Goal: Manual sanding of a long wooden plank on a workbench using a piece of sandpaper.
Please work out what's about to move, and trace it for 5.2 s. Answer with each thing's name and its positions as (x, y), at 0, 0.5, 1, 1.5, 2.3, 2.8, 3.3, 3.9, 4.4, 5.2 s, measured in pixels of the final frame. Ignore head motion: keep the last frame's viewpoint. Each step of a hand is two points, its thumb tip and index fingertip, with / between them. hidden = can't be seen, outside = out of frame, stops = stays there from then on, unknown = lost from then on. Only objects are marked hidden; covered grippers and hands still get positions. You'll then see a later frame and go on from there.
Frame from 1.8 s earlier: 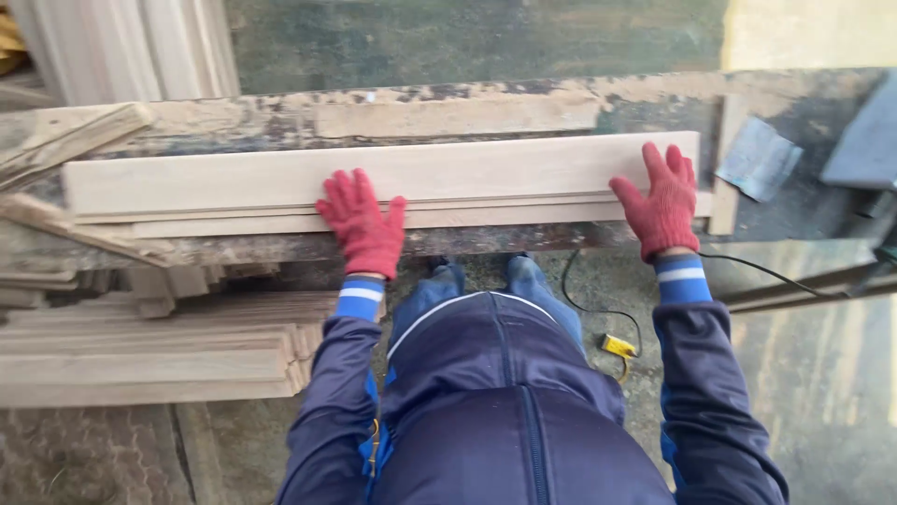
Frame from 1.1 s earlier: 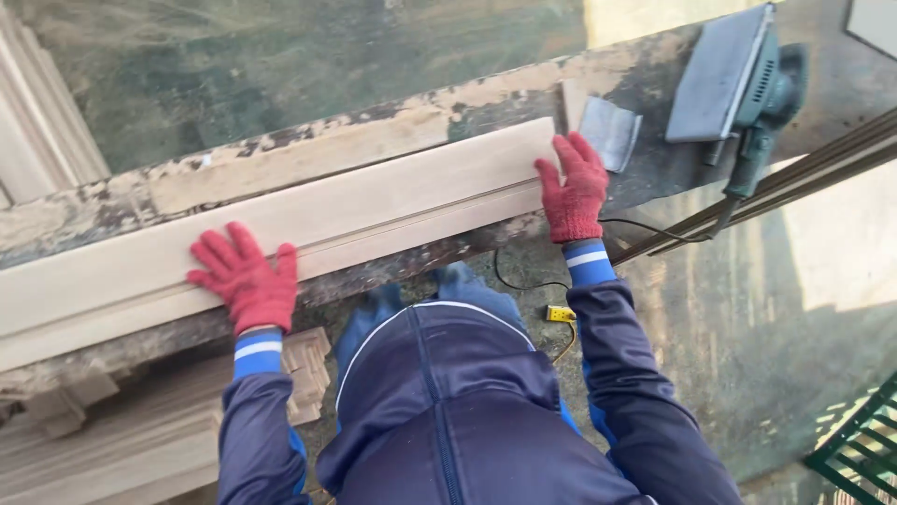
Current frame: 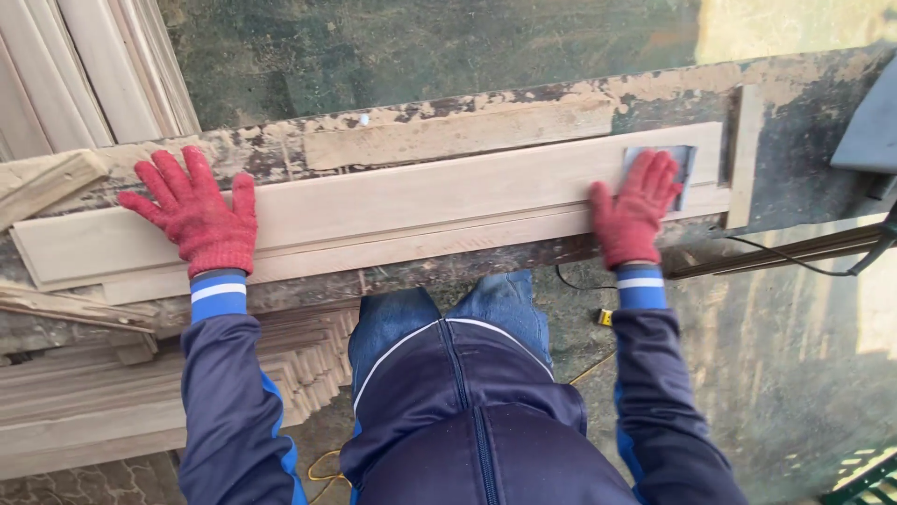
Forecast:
gray piece of sandpaper: (660, 177) (576, 177) (493, 162) (462, 163) (415, 198) (408, 218) (316, 208) (434, 190) (589, 164) (684, 139)
left hand: (253, 177)/(199, 147) (252, 178)/(195, 141) (251, 176)/(192, 139) (251, 179)/(193, 143) (248, 178)/(190, 143) (252, 180)/(196, 145) (255, 178)/(199, 144) (274, 171)/(230, 130) (361, 165)/(312, 128) (360, 167)/(312, 132)
right hand: (600, 184)/(643, 149) (509, 190)/(545, 155) (441, 199)/(466, 154) (411, 207)/(434, 159) (376, 241)/(406, 186) (365, 263)/(393, 211) (281, 268)/(299, 200) (393, 235)/(418, 176) (525, 205)/(576, 157) (618, 168)/(658, 133)

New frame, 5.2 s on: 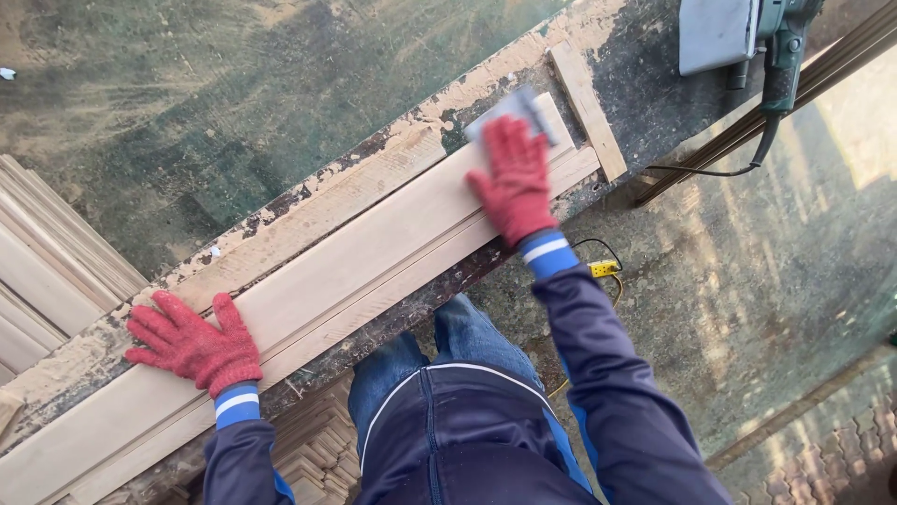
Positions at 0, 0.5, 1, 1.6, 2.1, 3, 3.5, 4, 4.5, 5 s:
gray piece of sandpaper: (510, 126) (542, 135) (511, 167) (544, 160) (555, 170) (481, 165) (532, 128) (527, 117) (398, 232) (367, 242)
right hand: (463, 181)/(484, 131) (478, 201)/(507, 149) (481, 194)/(499, 148) (506, 183)/(535, 135) (520, 185)/(556, 143) (450, 186)/(487, 135) (489, 146)/(530, 104) (498, 137)/(531, 88) (390, 259)/(386, 208) (368, 262)/(359, 217)

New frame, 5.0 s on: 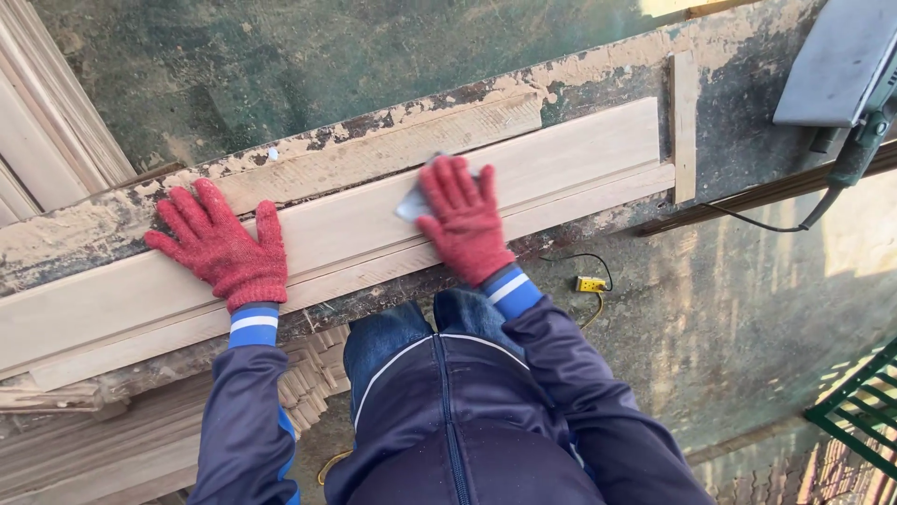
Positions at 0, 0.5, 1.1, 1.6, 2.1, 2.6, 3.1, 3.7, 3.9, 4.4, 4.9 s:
gray piece of sandpaper: (433, 191) (423, 204) (492, 185) (407, 204) (373, 208) (594, 145) (643, 148) (581, 192) (627, 168) (414, 231) (391, 214)
left hand: (269, 203)/(198, 177) (270, 205)/(200, 179) (272, 207)/(203, 182) (271, 204)/(200, 180) (274, 204)/(206, 179) (274, 208)/(215, 185) (275, 208)/(215, 185) (275, 208)/(215, 185) (275, 207)/(214, 183) (279, 208)/(205, 181) (260, 212)/(190, 187)
right hand: (425, 212)/(436, 162) (412, 225)/(425, 176) (470, 211)/(486, 165) (394, 231)/(393, 184) (368, 233)/(367, 183) (569, 155)/(609, 124) (609, 160)/(646, 129) (569, 199)/(601, 167) (604, 178)/(637, 146) (406, 259)/(400, 214) (392, 249)/(376, 201)

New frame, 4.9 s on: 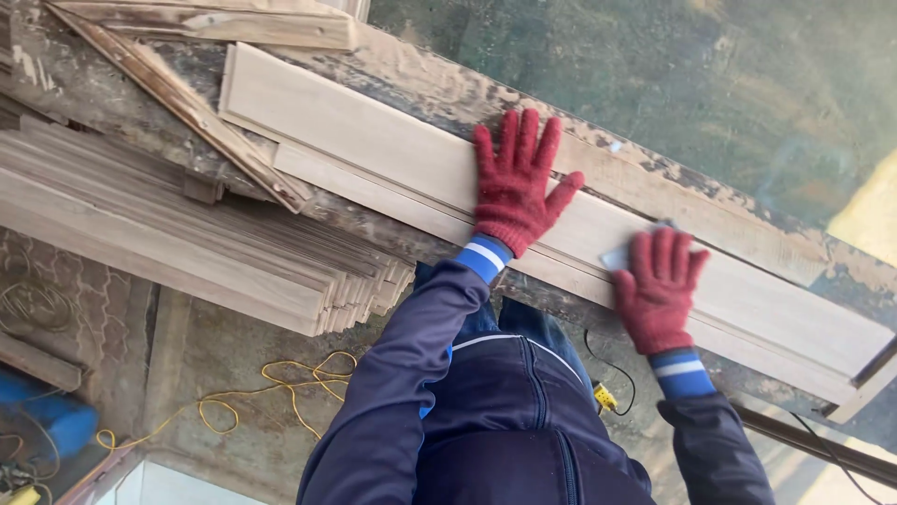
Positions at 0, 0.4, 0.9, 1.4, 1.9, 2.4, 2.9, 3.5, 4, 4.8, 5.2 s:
gray piece of sandpaper: (642, 254) (592, 239) (308, 95) (430, 152) (567, 207) (440, 164) (373, 136) (352, 116) (368, 121) (246, 88) (223, 80)
left hand: (581, 180)/(554, 121) (233, 103)/(206, 73) (239, 111)/(228, 80) (252, 115)/(242, 84) (243, 112)/(235, 81) (245, 114)/(237, 87) (248, 117)/(245, 86) (240, 111)/(240, 86) (239, 107)/(232, 112) (239, 113)/(234, 120) (242, 116)/(237, 123)
right hand: (613, 277)/(638, 235) (557, 263)/(577, 226) (297, 136)/(294, 86) (401, 180)/(419, 140) (537, 226)/(561, 186) (416, 195)/(426, 149) (346, 158)/(360, 118) (327, 134)/(344, 97) (341, 135)/(357, 97) (233, 124)/(215, 82) (203, 114)/(187, 78)

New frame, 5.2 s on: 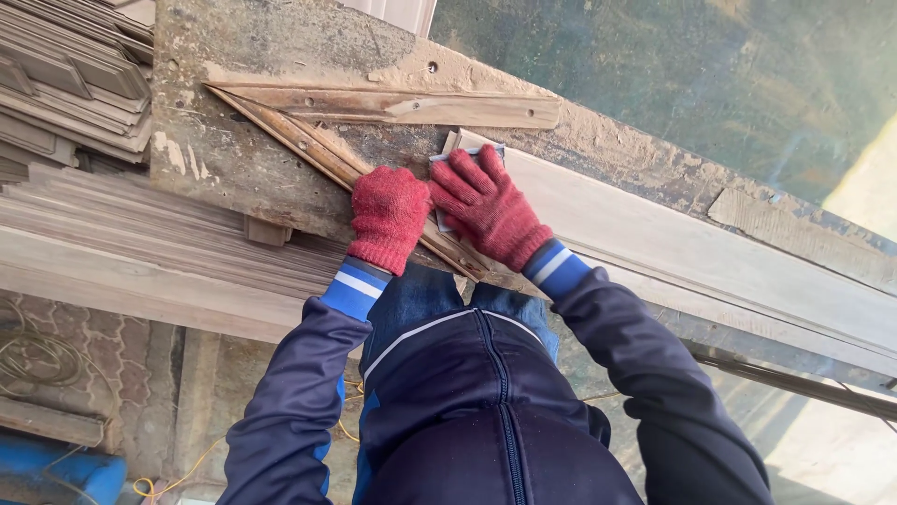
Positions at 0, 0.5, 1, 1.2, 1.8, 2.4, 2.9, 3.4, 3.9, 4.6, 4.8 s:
gray piece of sandpaper: (467, 184) (473, 193) (475, 161) (586, 189) (481, 185) (484, 156) (736, 284) (684, 280) (655, 226) (653, 230) (688, 249)
right hand: (441, 217)/(430, 185) (446, 226)/(435, 187) (444, 189)/(444, 147) (550, 201)/(570, 164) (448, 211)/(448, 173) (453, 189)/(455, 146) (712, 263)/(748, 254) (645, 273)/(668, 250) (607, 229)/(631, 195) (609, 246)/(618, 205) (644, 263)/(655, 227)

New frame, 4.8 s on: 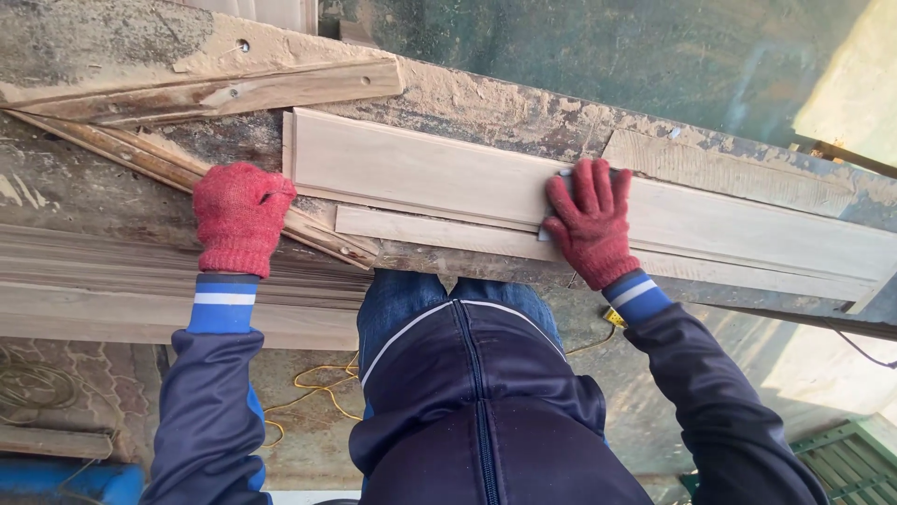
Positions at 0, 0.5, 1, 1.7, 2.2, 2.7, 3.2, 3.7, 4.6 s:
gray piece of sandpaper: (577, 203) (512, 194) (380, 162) (335, 160) (321, 141) (578, 232) (518, 220) (553, 200) (498, 173)
left hand: (292, 189)/(286, 188) (291, 186)/(286, 188) (289, 184)/(281, 190) (294, 180)/(280, 194) (292, 188)/(280, 207) (295, 194)/(291, 202) (295, 192)/(287, 200) (290, 192)/(289, 197) (289, 183)/(282, 189)
right hand: (534, 225)/(544, 184) (473, 221)/(473, 177) (352, 194)/(348, 151) (304, 196)/(292, 154) (296, 175)/(285, 125) (534, 221)/(564, 191) (474, 223)/(487, 190) (509, 196)/(533, 159) (419, 158)/(437, 104)

